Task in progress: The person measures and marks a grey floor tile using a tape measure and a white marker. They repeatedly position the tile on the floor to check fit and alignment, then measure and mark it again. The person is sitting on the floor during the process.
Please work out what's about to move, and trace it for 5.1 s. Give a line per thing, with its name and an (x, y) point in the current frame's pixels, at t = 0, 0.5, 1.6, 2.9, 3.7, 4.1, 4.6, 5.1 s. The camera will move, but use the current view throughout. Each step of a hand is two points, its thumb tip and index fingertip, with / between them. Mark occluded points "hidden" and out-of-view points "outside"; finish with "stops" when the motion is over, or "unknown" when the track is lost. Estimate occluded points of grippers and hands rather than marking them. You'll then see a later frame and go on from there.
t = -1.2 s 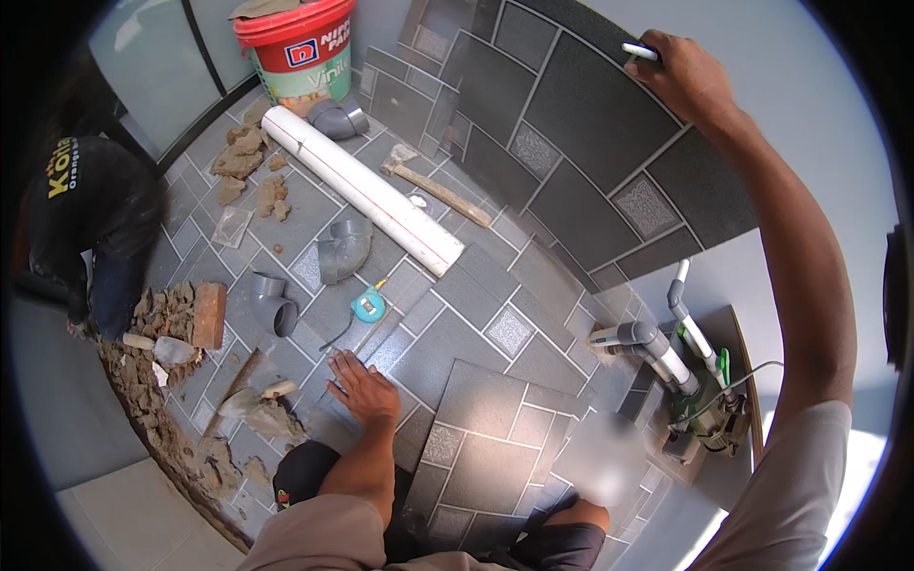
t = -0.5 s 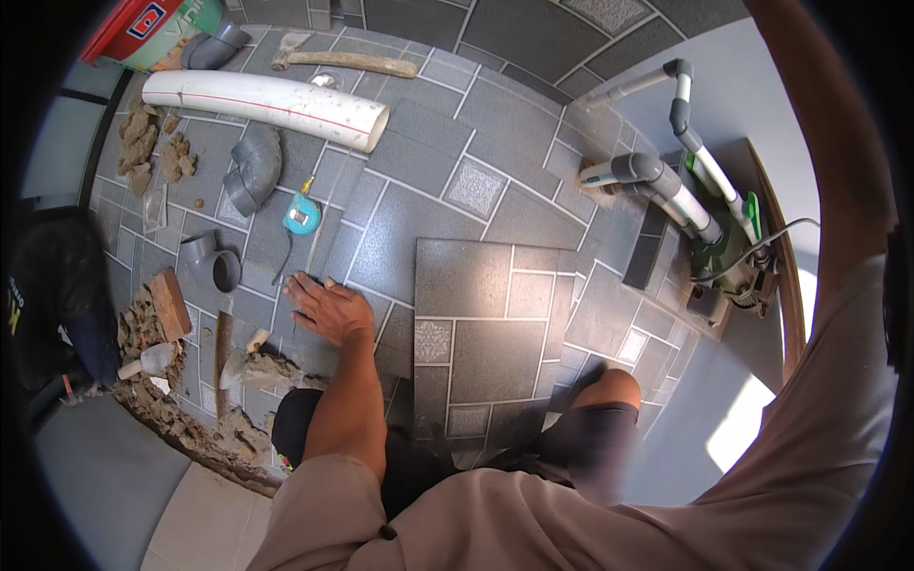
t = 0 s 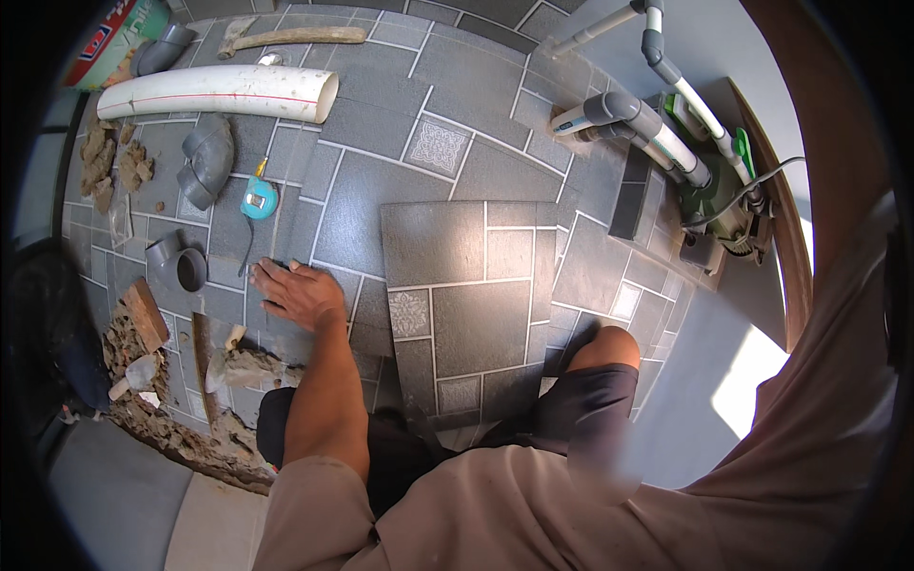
white marker: hidden hidden (563, 359) (564, 341) (623, 354) (668, 390) (673, 494) (628, 526)
turquoise tape measure: (258, 200) (258, 200) (258, 200) (258, 200) (258, 200) (258, 200) (271, 184) (253, 170)
loose grey patterned floor tile: (468, 307) (468, 307) (468, 307) (474, 281) (482, 312) stops
left hand: (292, 263)/(262, 261) (291, 261)/(259, 261) (355, 333)/(363, 331) (387, 327)/(388, 327) (360, 332)/(367, 331) (337, 284)/(343, 286) (285, 186)/(268, 147) (271, 164)/(260, 146)

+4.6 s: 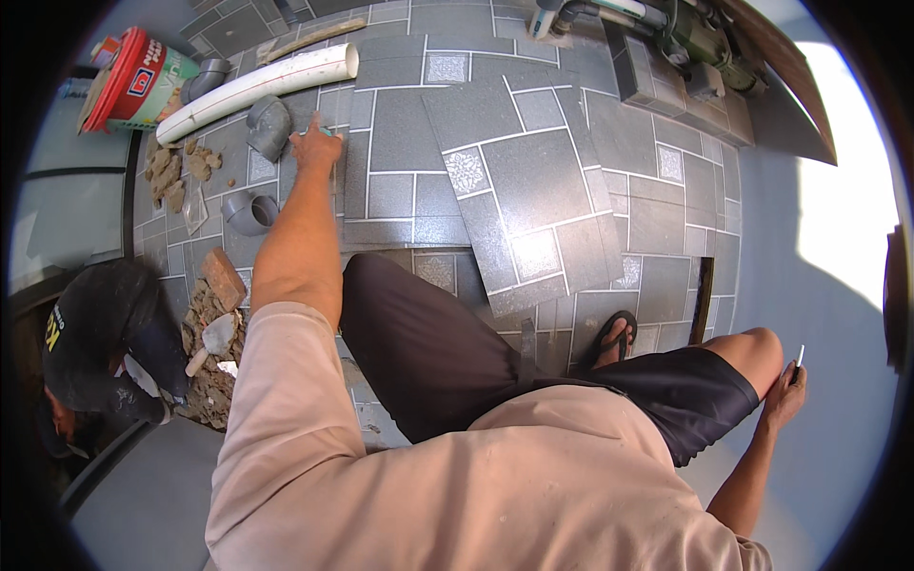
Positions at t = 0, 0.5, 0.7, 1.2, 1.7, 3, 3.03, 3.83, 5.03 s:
white marker: (800, 358) (762, 428) (731, 450) (671, 330) (665, 350) (657, 421) (657, 422) (660, 428) (658, 431)
turquoise tape measure: (324, 134) (307, 132) (362, 126) (681, 293) (655, 330) (696, 325) (697, 326) stops
left hand: (337, 139)/(316, 115) (322, 129)/(309, 120) (359, 109)/(343, 103) (670, 284)/(661, 280) (651, 331)/(637, 322) (688, 324)/(684, 310) (689, 324)/(685, 310) (692, 332)/(689, 318) (691, 333)/(687, 321)
right hand: (795, 359)/(796, 362) (756, 428)/(751, 433) (724, 441)/(718, 443) (664, 322)/(651, 324) (660, 341)/(655, 342) (667, 409)/(663, 408) (668, 410)/(664, 409) (670, 415)/(665, 416) (668, 416)/(663, 416)

